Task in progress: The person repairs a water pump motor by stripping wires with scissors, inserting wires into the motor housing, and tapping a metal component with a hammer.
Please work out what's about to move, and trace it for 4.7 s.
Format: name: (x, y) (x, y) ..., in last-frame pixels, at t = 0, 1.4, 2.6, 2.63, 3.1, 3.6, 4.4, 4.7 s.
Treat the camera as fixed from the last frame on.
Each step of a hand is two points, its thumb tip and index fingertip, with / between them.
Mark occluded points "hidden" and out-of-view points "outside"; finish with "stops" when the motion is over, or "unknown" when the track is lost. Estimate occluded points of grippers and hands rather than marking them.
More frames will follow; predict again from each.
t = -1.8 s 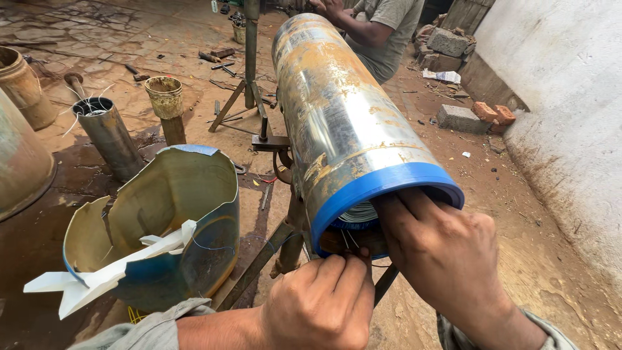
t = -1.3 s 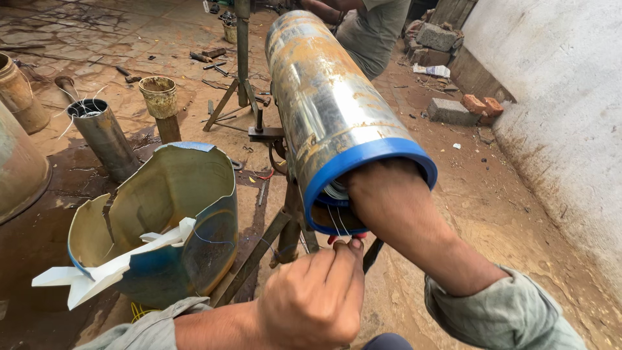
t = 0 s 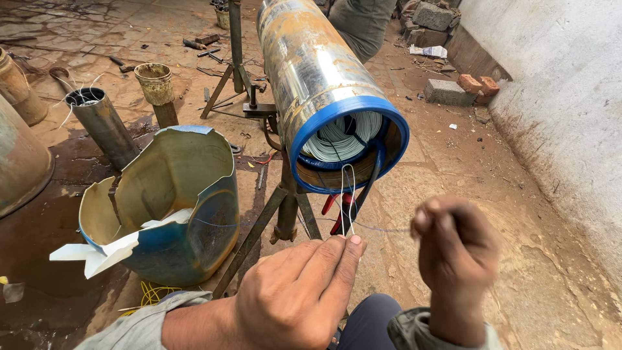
white wire loop: (348, 202) (335, 166) (334, 171) (333, 171) (325, 198) (325, 180) (341, 167) (340, 168)
thin blue string: (374, 227) (381, 158) (224, 218) (223, 218) (258, 233) (231, 232) (234, 204) (234, 207)
left hand: (341, 270)/(351, 230) (344, 195)/(339, 181) (344, 214)/(334, 202) (343, 212)/(334, 200) (328, 251)/(334, 230) (342, 228)/(339, 205) (347, 207)/(340, 188) (345, 210)/(339, 193)
right hand: (438, 222)/(426, 217) (412, 165)/(408, 154) (350, 142)/(341, 123) (350, 139)/(341, 120) (349, 164)/(344, 152) (352, 144)/(354, 135) (362, 137)/(368, 133) (359, 153)/(359, 135)

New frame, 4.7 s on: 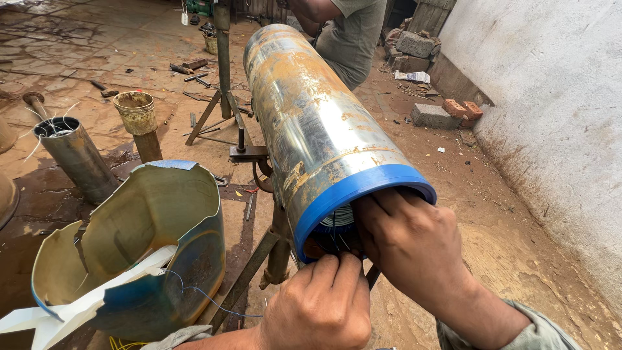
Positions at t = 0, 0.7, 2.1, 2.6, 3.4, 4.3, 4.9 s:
white wire loop: (339, 244) (331, 258) (341, 332) (188, 283) (224, 155) (231, 202) (231, 202)
thin blue string: (212, 299) (211, 309) (247, 346) (251, 348) (285, 325) (285, 325) (283, 300)
left hand: (346, 298)/(338, 277) (344, 312)/(338, 285) outside outside (221, 192)/(225, 175) (358, 313)/(341, 287) (284, 318)/(307, 313)
right hand: (360, 225)/(360, 205) (348, 214)/(338, 198) (354, 250)/(342, 242) (339, 259)/(331, 242) (369, 254)/(350, 252) (364, 240)/(365, 243) (347, 236)/(330, 228)

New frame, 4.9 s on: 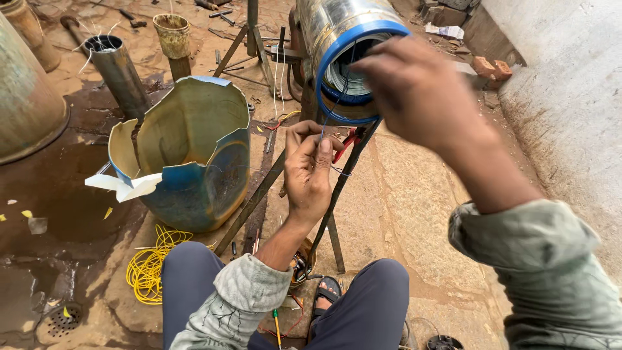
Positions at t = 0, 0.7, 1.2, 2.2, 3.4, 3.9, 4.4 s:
thin blue string: (324, 136) (323, 139) (303, 170) (340, 117) (327, 167) (317, 151) (302, 128)
red-handled scissors: (275, 255) (275, 255) (275, 255) (275, 255) (275, 255) (275, 255) (280, 275)
left hand: (325, 143)/(339, 151) (304, 159)/(313, 184) (288, 189)/(289, 206) (345, 118)/(344, 107) (322, 174)/(317, 196) unknown
right hand: (378, 67)/(368, 59) (354, 85)/(366, 90) (341, 134)/(360, 147) (372, 113)/(360, 107) (359, 85)/(368, 76) unknown

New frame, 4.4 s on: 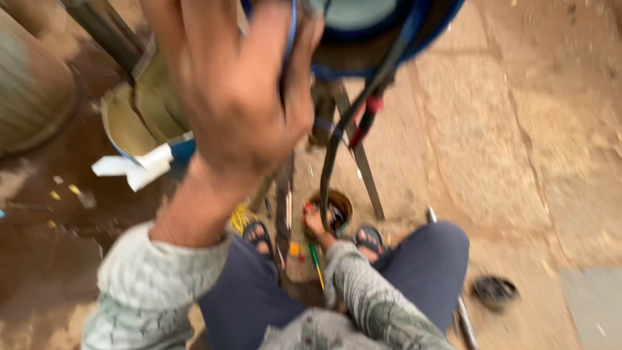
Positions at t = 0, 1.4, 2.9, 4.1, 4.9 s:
thin blue string: (292, 34) outside hidden (246, 166) (167, 158)
red-handled scissors: (311, 210) (338, 243) (299, 131) (332, 195) (318, 234)
flat black cable: (340, 131) (340, 131) (340, 131) (340, 131) (270, 124)
left hand: (302, 23)/(279, 16) (318, 19)/outside outside (287, 217)/(288, 207) outside
right hand: (302, 193)/(304, 199) (327, 283)/(323, 253) (340, 155)/(279, 155) (322, 190)/(332, 185) (281, 161)/(280, 120)

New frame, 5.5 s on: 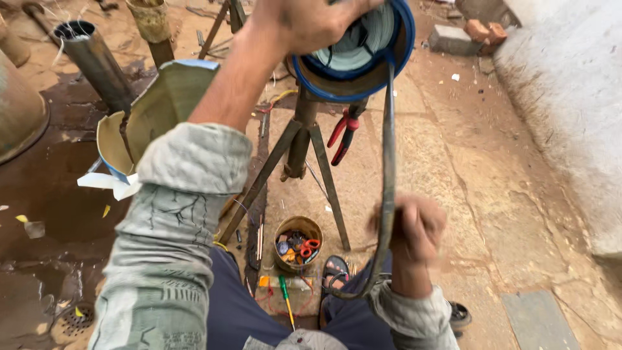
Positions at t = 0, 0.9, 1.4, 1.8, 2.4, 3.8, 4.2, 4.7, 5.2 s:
steel motor housing with blue rim: (357, 4) outside outside (379, 3) (311, 8) stops
thin blue string: (199, 159) (199, 159) (199, 159) hidden hidden (225, 210) (286, 260) (342, 238) (323, 153)
flat black cable: (389, 185) (282, 117) stops
right hand: (401, 193)/(390, 173) (394, 1)/outside (387, 13)/outside (382, 11)/outside (402, 70)/(447, 47) (274, 236)/(269, 218) (429, 272)/(425, 283) (467, 194)/(485, 175) outside

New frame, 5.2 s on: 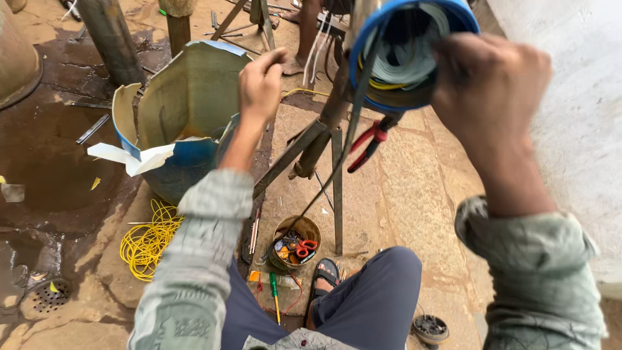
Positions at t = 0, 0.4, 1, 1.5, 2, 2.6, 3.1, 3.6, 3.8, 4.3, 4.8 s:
white wire loop: (316, 51) (332, 14) (347, 217) (366, 200) (406, 106) (394, 108) (395, 107) (401, 114) (399, 120) (408, 141) (420, 116)
thin blue string: (425, 173) (440, 100) (364, 179) (371, 178) (408, 176) (283, 135) (258, 126) (263, 134) (322, 156) (342, 159) (447, 135)
left hand: (283, 62)/(288, 55) (330, 20)/(337, 29) (330, 221)/(330, 250) (356, 209)/(362, 191) (386, 120)/(401, 102) (385, 125)/(389, 105) (392, 132)/(390, 121) (397, 138)/(396, 127) (392, 158)/(395, 136) (384, 200)/(400, 164) (416, 156)/(422, 133)
right hand: (440, 42)/(435, 47) (457, 60)/(456, 55) (394, 208)/(375, 192) (398, 200)/(392, 189) (466, 159)/(467, 144) (439, 68)/(440, 60) (413, 91)/(413, 73) (416, 92)/(418, 102) (416, 98)/(411, 95) (413, 110)/(401, 108) (510, 106)/(509, 105)

